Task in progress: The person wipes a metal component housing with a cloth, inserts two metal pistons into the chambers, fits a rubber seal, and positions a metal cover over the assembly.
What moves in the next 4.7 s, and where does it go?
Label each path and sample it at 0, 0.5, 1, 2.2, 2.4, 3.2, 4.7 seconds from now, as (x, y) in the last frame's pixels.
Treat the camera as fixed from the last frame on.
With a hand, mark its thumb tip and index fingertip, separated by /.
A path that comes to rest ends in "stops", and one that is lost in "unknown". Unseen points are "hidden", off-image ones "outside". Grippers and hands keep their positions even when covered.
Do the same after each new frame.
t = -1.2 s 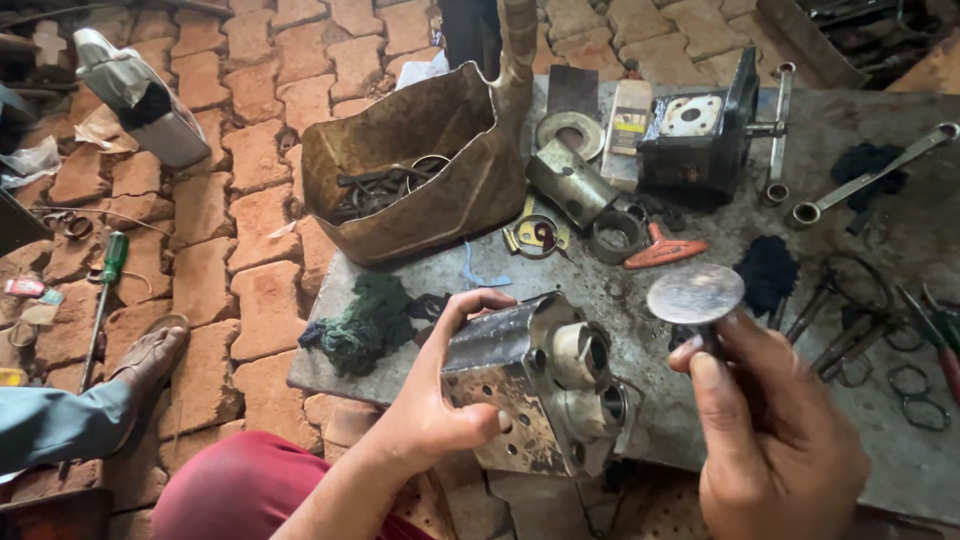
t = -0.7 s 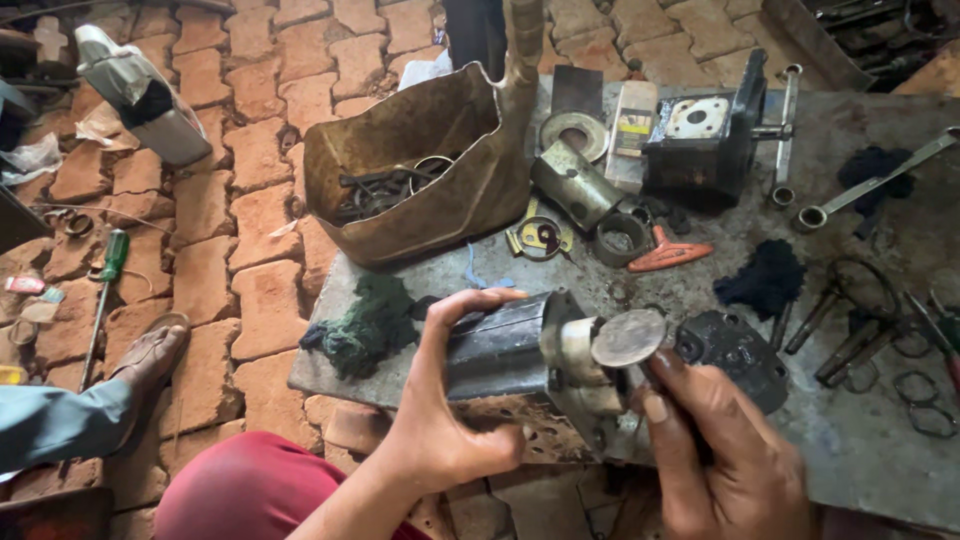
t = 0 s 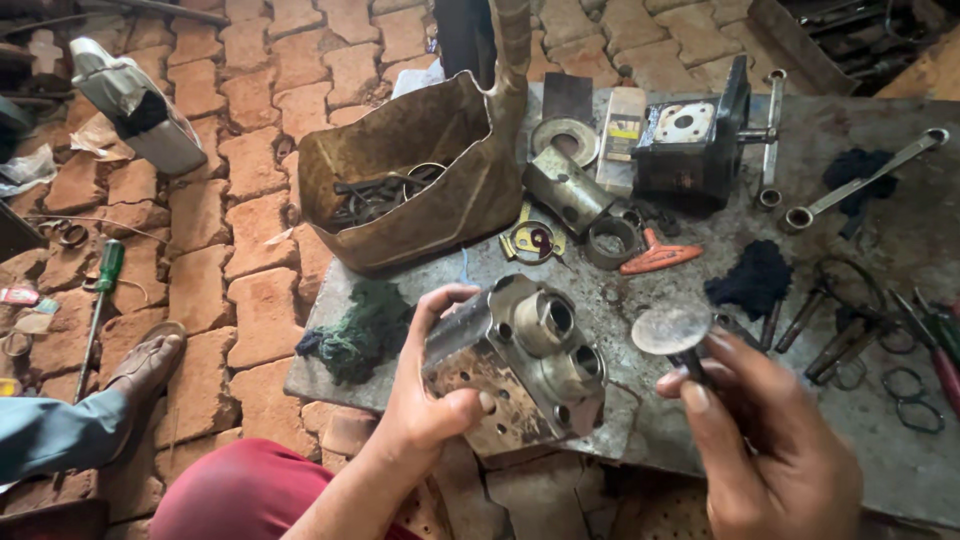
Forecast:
metal pump housing with two bushings: (510, 364) (505, 357) (506, 355) (529, 410) (530, 425) (531, 435) (533, 391)
metal engine valve with round flat head: (675, 336) (603, 347) (669, 333) (685, 343) (720, 366) (762, 403) (732, 354)
left hand: (473, 398)/(473, 296) (472, 392)/(469, 288) (471, 385)/(469, 287) (471, 426)/(508, 323) (460, 413)/(522, 334) (462, 430)/(526, 340) (501, 429)/(504, 317)
right hand: (699, 391)/(708, 342) (631, 410)/(623, 358) (691, 399)/(699, 349) (713, 424)/(729, 377) (742, 400)/(781, 364) (750, 433)/(760, 394) (720, 397)/(751, 355)

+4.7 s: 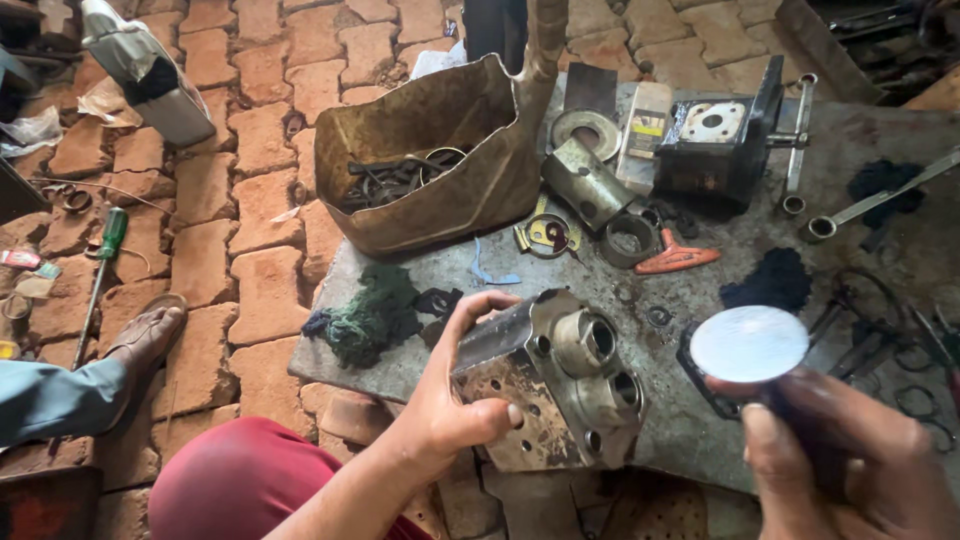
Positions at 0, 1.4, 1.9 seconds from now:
metal pump housing with two bushings: (543, 381) (537, 359) (542, 359)
metal engine valve with round flat head: (751, 354) (729, 299) (658, 319)
left hand: (510, 418)/(515, 305) (512, 398)/(495, 291) (516, 403)/(504, 290)
right hand: (737, 396)/(770, 356) (734, 364)/(751, 322) (687, 386)/(688, 345)

